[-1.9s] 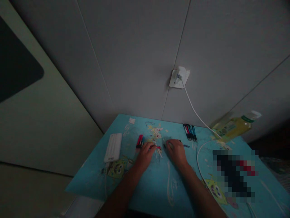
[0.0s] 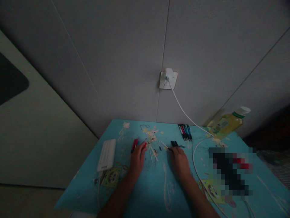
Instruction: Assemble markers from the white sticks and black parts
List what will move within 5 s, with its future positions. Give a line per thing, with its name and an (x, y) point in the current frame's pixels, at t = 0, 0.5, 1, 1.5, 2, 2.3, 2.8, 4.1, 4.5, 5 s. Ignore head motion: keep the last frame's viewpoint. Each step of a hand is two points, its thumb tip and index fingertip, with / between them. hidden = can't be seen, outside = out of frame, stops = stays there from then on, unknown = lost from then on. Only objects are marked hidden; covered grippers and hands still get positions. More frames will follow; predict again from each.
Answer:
red pen barrel: (145, 146) (148, 149) (156, 159) (156, 160) (157, 159) hidden hidden hidden hidden (153, 153)
black pen grip section: (170, 149) (163, 152) hidden hidden hidden (158, 155) (159, 159) (159, 160) (157, 160) (162, 153)
white refill stick: (164, 145) (155, 151) hidden hidden hidden hidden hidden hidden hidden hidden
left hand: (145, 150)/(146, 143) (147, 152)/(151, 148) (155, 160)/(156, 159) (155, 162)/(156, 161) (156, 161)/(158, 158) (154, 159)/(155, 155) (157, 163)/(157, 158) (156, 163)/(156, 161) (156, 164)/(154, 161) (146, 151)/(152, 150)
right hand: (171, 152)/(169, 149) (163, 155)/(160, 152) (161, 159)/(156, 156) (160, 163)/(157, 162) (160, 160)/(158, 158) (162, 155)/(160, 153) (161, 158)/(162, 162) (161, 160)/(162, 165) (160, 160)/(160, 161) (166, 153)/(164, 153)

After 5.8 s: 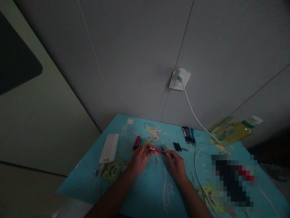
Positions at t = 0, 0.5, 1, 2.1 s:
red pen barrel: (155, 150) (153, 147) (148, 144) (152, 147)
black pen grip section: (164, 153) (162, 149) (156, 146) (161, 150)
left hand: (145, 145)/(150, 147) (141, 142)/(144, 142) (135, 141)/(139, 139) (140, 144)/(142, 141)
right hand: (168, 154)/(165, 155) (178, 150)/(176, 148) (187, 150)/(185, 148) (177, 153)/(174, 152)

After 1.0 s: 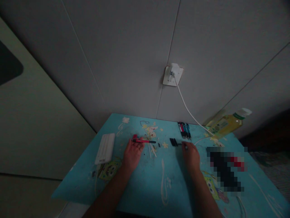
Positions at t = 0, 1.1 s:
black pen grip section: (152, 142) (157, 146)
right hand: (183, 144)/(181, 142) (173, 148)/(170, 147)

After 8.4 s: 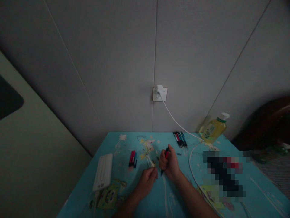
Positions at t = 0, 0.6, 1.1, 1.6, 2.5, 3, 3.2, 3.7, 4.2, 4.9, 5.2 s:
red pen barrel: (167, 156) (165, 159) (162, 157) (162, 162) (159, 162) (181, 137) (182, 137) (185, 138) (187, 139) stops
blue pen barrel: (135, 157) (135, 157) (135, 157) (135, 157) (135, 157) (135, 157) (135, 157) (135, 157) (140, 159) (147, 161) (151, 165)
left hand: (157, 168)/(157, 179) (158, 170)/(160, 177) (160, 174)/(162, 179) (162, 176)/(160, 182) (161, 176)/(161, 181) (161, 175)/(163, 180) (161, 176)/(162, 181) (155, 171)/(157, 176) (137, 161)/(137, 155) (145, 164)/(148, 160) (150, 169)/(153, 164)
right hand: (168, 147)/(166, 158) (167, 149)/(164, 160) (165, 149)/(158, 156) (164, 153)/(159, 159) (161, 154)/(156, 163) (180, 138)/(179, 141) (184, 139)/(185, 140) (183, 143)/(182, 139) (151, 173)/(150, 169) (159, 162)/(157, 157) (160, 159)/(159, 154)

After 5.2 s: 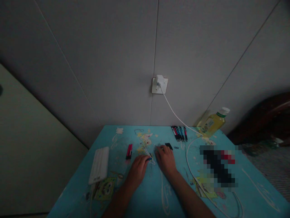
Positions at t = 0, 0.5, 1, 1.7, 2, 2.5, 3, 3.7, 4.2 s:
blue pen barrel: (149, 159) (145, 155) (148, 160) (146, 160) (142, 154) (135, 155) hidden hidden hidden
white refill stick: hidden hidden hidden hidden hidden (148, 153) (157, 149) (142, 151) (138, 154)
left hand: (148, 162)/(151, 157) (146, 158)/(147, 155) (150, 161)/(150, 157) (150, 161)/(151, 157) (143, 155)/(143, 149) (139, 156)/(140, 154) (151, 165)/(153, 164) (143, 155)/(144, 153) (139, 156)/(143, 156)
right hand: (157, 152)/(156, 147) (157, 148)/(156, 148) (155, 157)/(151, 154) (155, 159)/(150, 155) (152, 160)/(150, 157) (151, 160)/(150, 161) (158, 154)/(155, 152) (156, 156)/(154, 154) (157, 155)/(155, 151)

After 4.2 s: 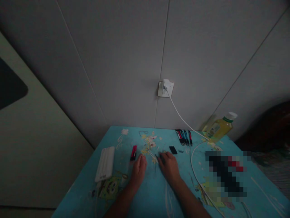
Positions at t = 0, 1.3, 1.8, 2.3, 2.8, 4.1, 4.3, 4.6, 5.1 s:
white refill stick: (143, 154) (141, 153) (141, 153) (150, 160) (156, 162) (155, 159) (151, 157) (153, 160) hidden
left hand: (144, 157)/(147, 158) (140, 153)/(144, 160) (142, 153)/(145, 154) (151, 162)/(152, 166) (155, 166)/(159, 162) (152, 162)/(155, 160) (150, 161)/(152, 162) (152, 163)/(153, 164) (153, 163)/(152, 166)
right hand: (161, 158)/(159, 153) (167, 156)/(165, 157) (167, 157)/(166, 158) (162, 159)/(160, 156) (159, 159)/(157, 159) (160, 159)/(157, 158) (164, 157)/(162, 155) (165, 157)/(163, 158) (163, 156)/(161, 157)

